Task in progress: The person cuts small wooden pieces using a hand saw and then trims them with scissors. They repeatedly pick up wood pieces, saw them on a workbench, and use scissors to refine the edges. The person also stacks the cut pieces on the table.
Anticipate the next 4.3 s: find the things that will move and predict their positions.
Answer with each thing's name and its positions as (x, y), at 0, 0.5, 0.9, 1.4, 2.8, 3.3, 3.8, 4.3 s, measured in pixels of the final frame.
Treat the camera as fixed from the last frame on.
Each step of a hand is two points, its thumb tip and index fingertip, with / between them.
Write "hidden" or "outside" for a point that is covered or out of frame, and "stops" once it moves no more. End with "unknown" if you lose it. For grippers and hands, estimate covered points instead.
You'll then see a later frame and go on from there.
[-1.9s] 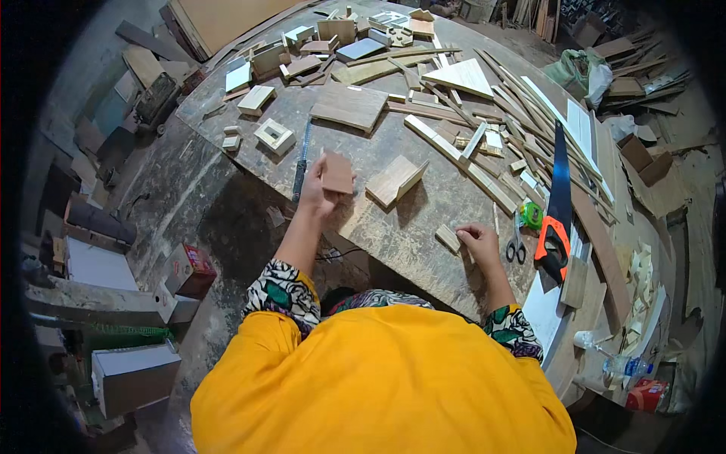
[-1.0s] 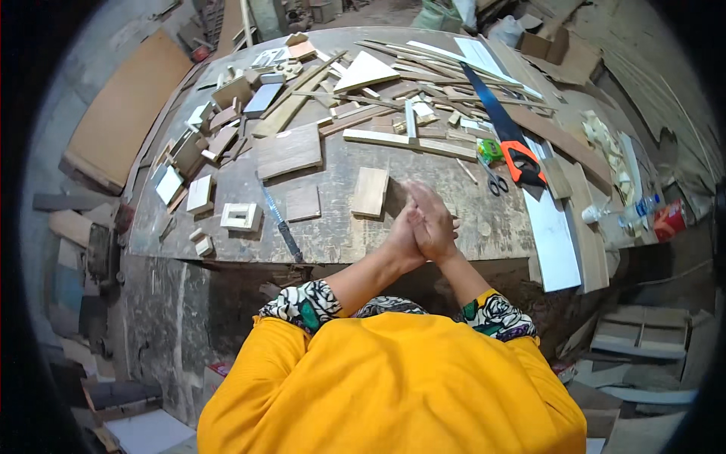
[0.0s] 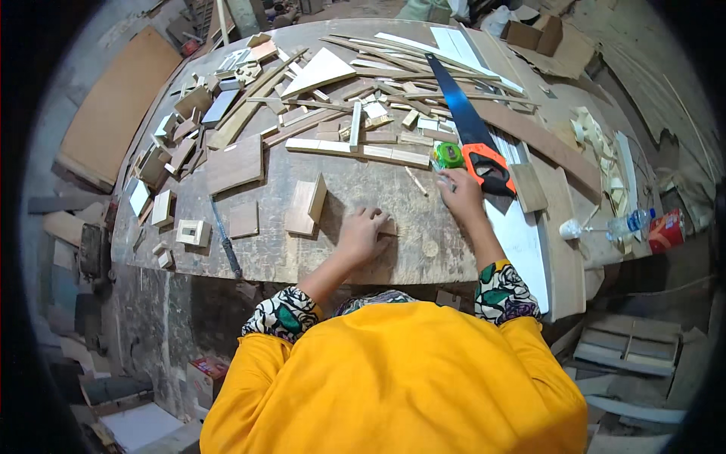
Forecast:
small pale wooden block: (387, 227) (376, 203) (372, 194) (377, 196) stops
long pale marked wooden strip: (357, 152) (357, 152) (350, 152) (363, 158) (390, 188) (356, 241) (339, 261) (346, 243)
left hand: (386, 238)/(386, 216) (364, 197)/(377, 196) (370, 190)/(376, 188) (381, 199)/(377, 187) (318, 180)/(298, 156) (262, 249)/(264, 242) (265, 269)/(260, 259) (278, 250)/(264, 237)
right hand: (442, 184)/(444, 173) (399, 172)/(402, 150) (401, 172)/(403, 159) (408, 185)/(403, 176) (452, 207)/(459, 187) (449, 237)/(450, 208) (439, 237)/(433, 228) (430, 228)/(437, 214)

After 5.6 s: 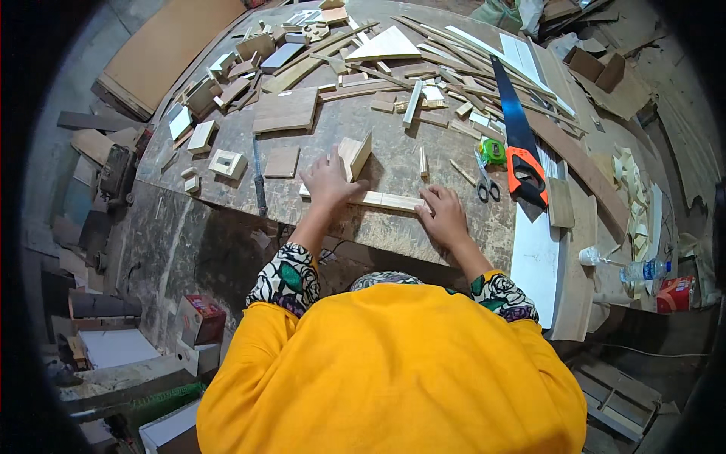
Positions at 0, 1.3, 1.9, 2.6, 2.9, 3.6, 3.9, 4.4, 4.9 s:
small pale wooden block: (423, 162) (423, 161) (446, 146) stops
long pale marked wooden strip: (369, 199) (369, 198) (378, 198) (387, 208) (397, 198) (407, 199) (408, 198) (401, 198) (402, 205)
hand saw with orange handle: (517, 134) (517, 134) (517, 134) (517, 134) (517, 134) (520, 135) (521, 137) (476, 236) (411, 282)
L-shaped wooden assembly: (353, 157) (336, 135) stops
left hand: (362, 184)/(331, 147) (391, 210)/(387, 196) (389, 209)/(394, 194) (397, 217)/(403, 208) (404, 207)/(411, 196) (437, 212)/(437, 198) (438, 211)/(438, 197) (429, 208)/(439, 195) (425, 218)/(436, 207)
right hand: (420, 209)/(424, 193) (416, 180)/(426, 163) (435, 222)/(446, 206) (450, 243)/(462, 230) (463, 224)/(474, 211) (518, 192)/(516, 174) (517, 185)/(516, 173) (474, 299)/(475, 304) (395, 340)/(396, 345)

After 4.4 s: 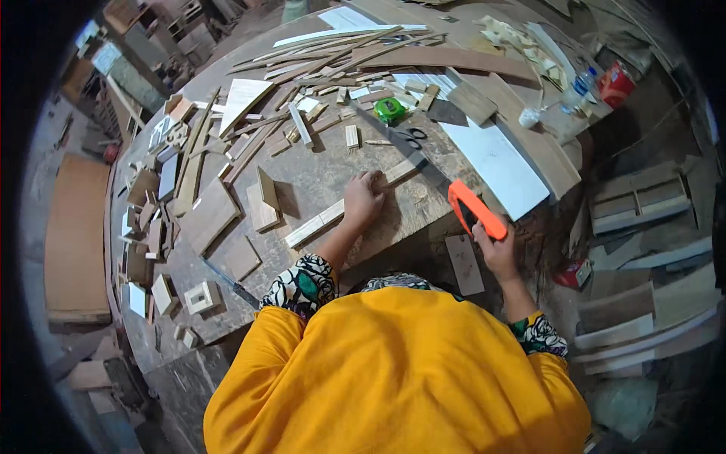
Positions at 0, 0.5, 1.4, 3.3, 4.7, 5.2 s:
long pale marked wooden strip: (353, 204) (358, 209) (359, 210) (369, 216) stops
hand saw with orange handle: (437, 179) (420, 264) (419, 288) (431, 287) (432, 299) (428, 282)
left hand: (381, 192)/(379, 177) (385, 203)/(384, 188) (397, 222)/(385, 191) (401, 242)/(394, 191) (388, 224)/(391, 197) (388, 230)/(392, 198)
right hand: (476, 226)/(481, 228) (450, 309)/(454, 312) (429, 314)/(435, 318) (425, 330)/(432, 327) (432, 329)/(440, 326) (428, 312)/(438, 316)

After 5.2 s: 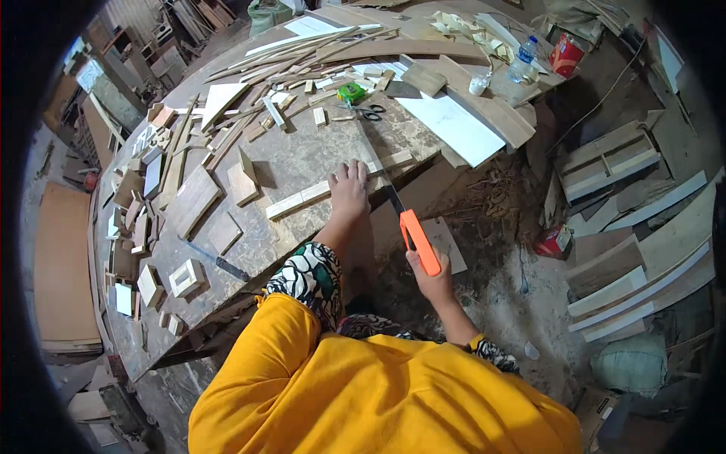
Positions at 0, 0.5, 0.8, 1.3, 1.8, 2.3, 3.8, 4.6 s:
hand saw with orange handle: (396, 201) (396, 197) (392, 197) (399, 194) (396, 201) (407, 230) (411, 225) (411, 222)
left hand: (361, 195)/(361, 164) (361, 193)/(360, 162) (361, 191)/(360, 162) (365, 198)/(360, 159) (360, 189)/(357, 163) (360, 193)/(359, 164) (366, 179)/(359, 161) (363, 175)/(359, 161)
right hand: (406, 254)/(417, 260) (403, 250)/(411, 257) (398, 248)/(407, 255) (404, 243)/(411, 252) (400, 249)/(409, 255) (420, 293)/(428, 300) (423, 286)/(431, 288) (426, 286)/(433, 291)

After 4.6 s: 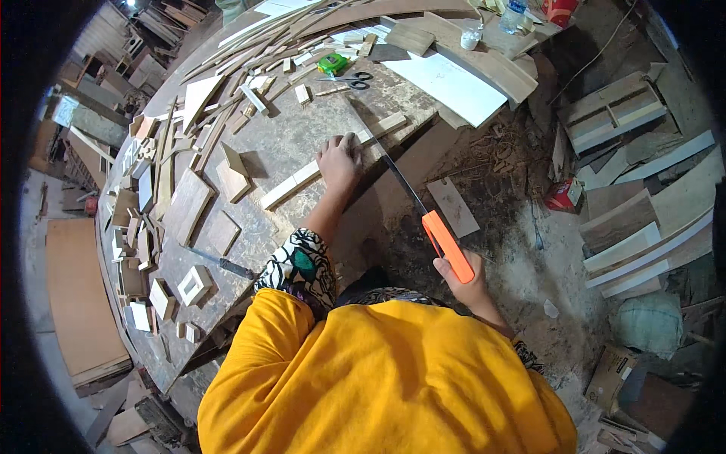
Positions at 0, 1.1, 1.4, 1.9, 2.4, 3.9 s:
hand saw with orange handle: (413, 195) (411, 207) (395, 180) (396, 177) (419, 214) (425, 206)
left hand: (356, 149)/(350, 135) (356, 167)/(352, 140) (357, 163)/(354, 140) stops
right hand: (436, 262)/(444, 266) (431, 273)/(441, 277) (409, 233)/(419, 241) (406, 233)/(419, 236) (438, 275)/(448, 278) (446, 265)/(456, 274)

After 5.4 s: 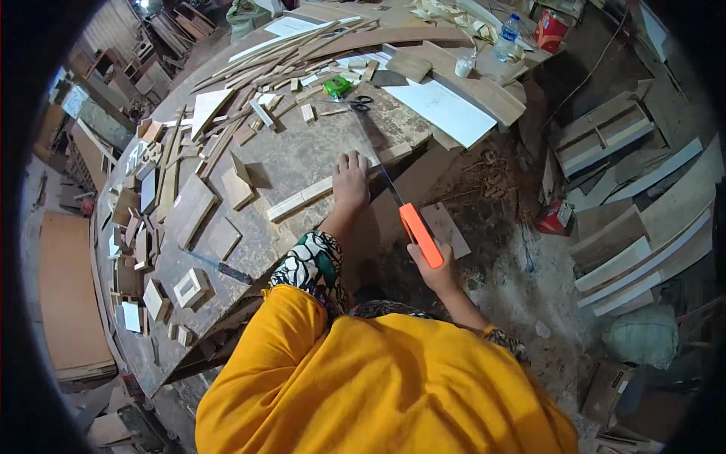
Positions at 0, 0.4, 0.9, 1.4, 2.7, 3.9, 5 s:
hand saw with orange handle: (397, 196) (406, 223) (418, 230) (391, 193) (410, 208) (425, 225) (432, 232)
right hand: (413, 252)/(421, 259) (426, 285)/(436, 291) (433, 286)/(444, 291) (404, 242)/(415, 248) (433, 263)/(446, 275) (455, 291)/(469, 300) (457, 295)/(467, 303)

